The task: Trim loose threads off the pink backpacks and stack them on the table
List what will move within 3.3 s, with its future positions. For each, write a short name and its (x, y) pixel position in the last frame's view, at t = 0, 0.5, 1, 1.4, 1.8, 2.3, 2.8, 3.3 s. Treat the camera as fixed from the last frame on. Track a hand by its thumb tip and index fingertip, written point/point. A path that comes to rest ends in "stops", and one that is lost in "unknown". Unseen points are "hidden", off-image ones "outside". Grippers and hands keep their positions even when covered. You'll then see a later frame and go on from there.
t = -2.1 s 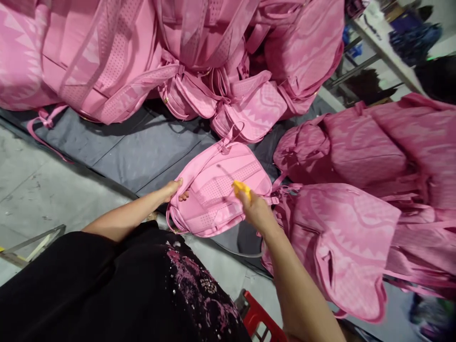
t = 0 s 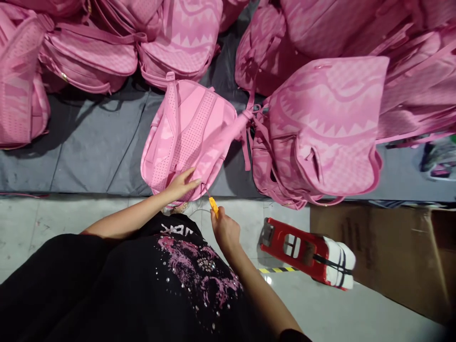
yellow air blow gun: (214, 206) (212, 203) (216, 199) (222, 204) (229, 221) hidden hidden (211, 223)
pink shark-print backpack: (189, 141) (193, 140) (199, 138) (200, 135) (202, 133) (200, 133) (205, 135) (204, 143)
left hand: (195, 176)/(191, 168) (151, 155)/(160, 159) (157, 149)/(175, 154) (156, 147)/(178, 154) (160, 143)/(182, 153) (175, 157)/(175, 154) (206, 177)/(218, 161) (184, 213)/(185, 202)
right hand: (213, 212)/(218, 215) (209, 207)/(211, 208) (214, 204)/(216, 206) (221, 209)/(221, 210) (225, 226)/(224, 226) unknown

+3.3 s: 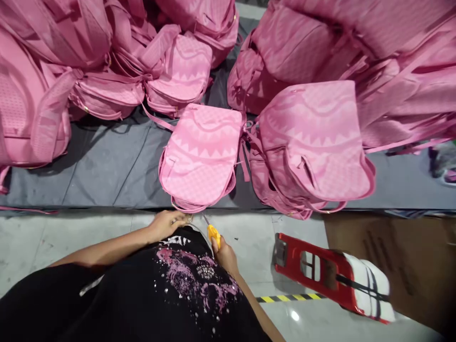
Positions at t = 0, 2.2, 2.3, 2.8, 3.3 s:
yellow air blow gun: (214, 235) (219, 214) (206, 219) (206, 196) (212, 199)
pink shark-print backpack: (202, 157) (189, 161) (193, 157) (197, 151) (199, 151)
left hand: (185, 222)/(187, 211) (193, 133)/(189, 141) (199, 132)/(195, 141) (211, 136)/(205, 142) (212, 141)/(206, 146)
right hand: (214, 238)/(213, 239) (208, 210)/(211, 217) (206, 207)/(209, 218) (210, 189)/(204, 200) (215, 190)/(210, 204)

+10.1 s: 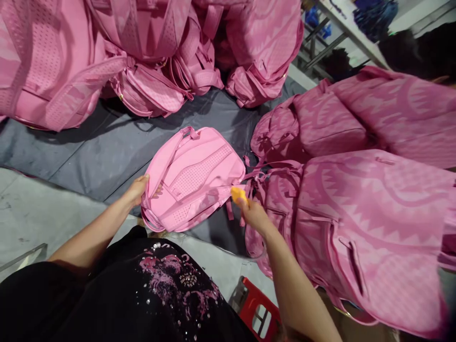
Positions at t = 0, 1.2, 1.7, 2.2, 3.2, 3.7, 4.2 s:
yellow air blow gun: hidden (264, 202) (274, 209) (222, 249) (210, 232) (215, 237) (192, 255)
pink shark-print backpack: (194, 179) (194, 179) (199, 178) (205, 178) (210, 172) stops
left hand: (149, 175)/(156, 177) (191, 223)/(195, 203) (184, 197)/(187, 201) (200, 207)/(202, 200) (170, 179)/(176, 187) (170, 175)/(183, 185) (178, 177)/(185, 187)

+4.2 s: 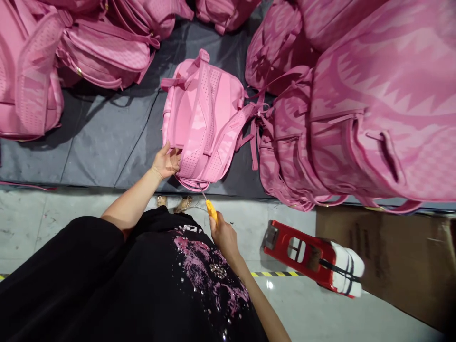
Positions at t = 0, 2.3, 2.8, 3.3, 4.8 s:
yellow air blow gun: (211, 209) hidden hidden (234, 190) (251, 183)
pink shark-print backpack: (203, 122) (209, 150) (208, 152) (208, 150) (207, 132)
left hand: (172, 140)/(182, 147) (229, 136)/(219, 138) (225, 126)/(212, 137) (224, 117)/(213, 129) (234, 127)/(220, 132)

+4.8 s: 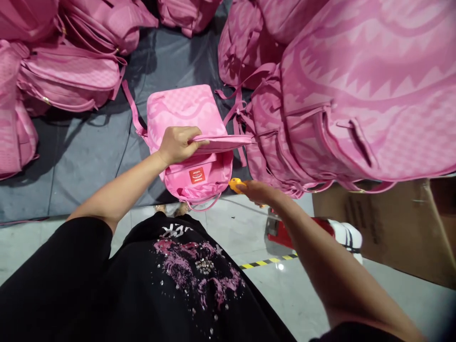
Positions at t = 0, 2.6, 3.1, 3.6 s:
yellow air blow gun: (237, 185) hidden hidden (228, 153)
pink shark-print backpack: (189, 141) outside stops
left hand: (207, 141)/(196, 144) (173, 101)/(160, 89) outside (176, 149)/(159, 152)

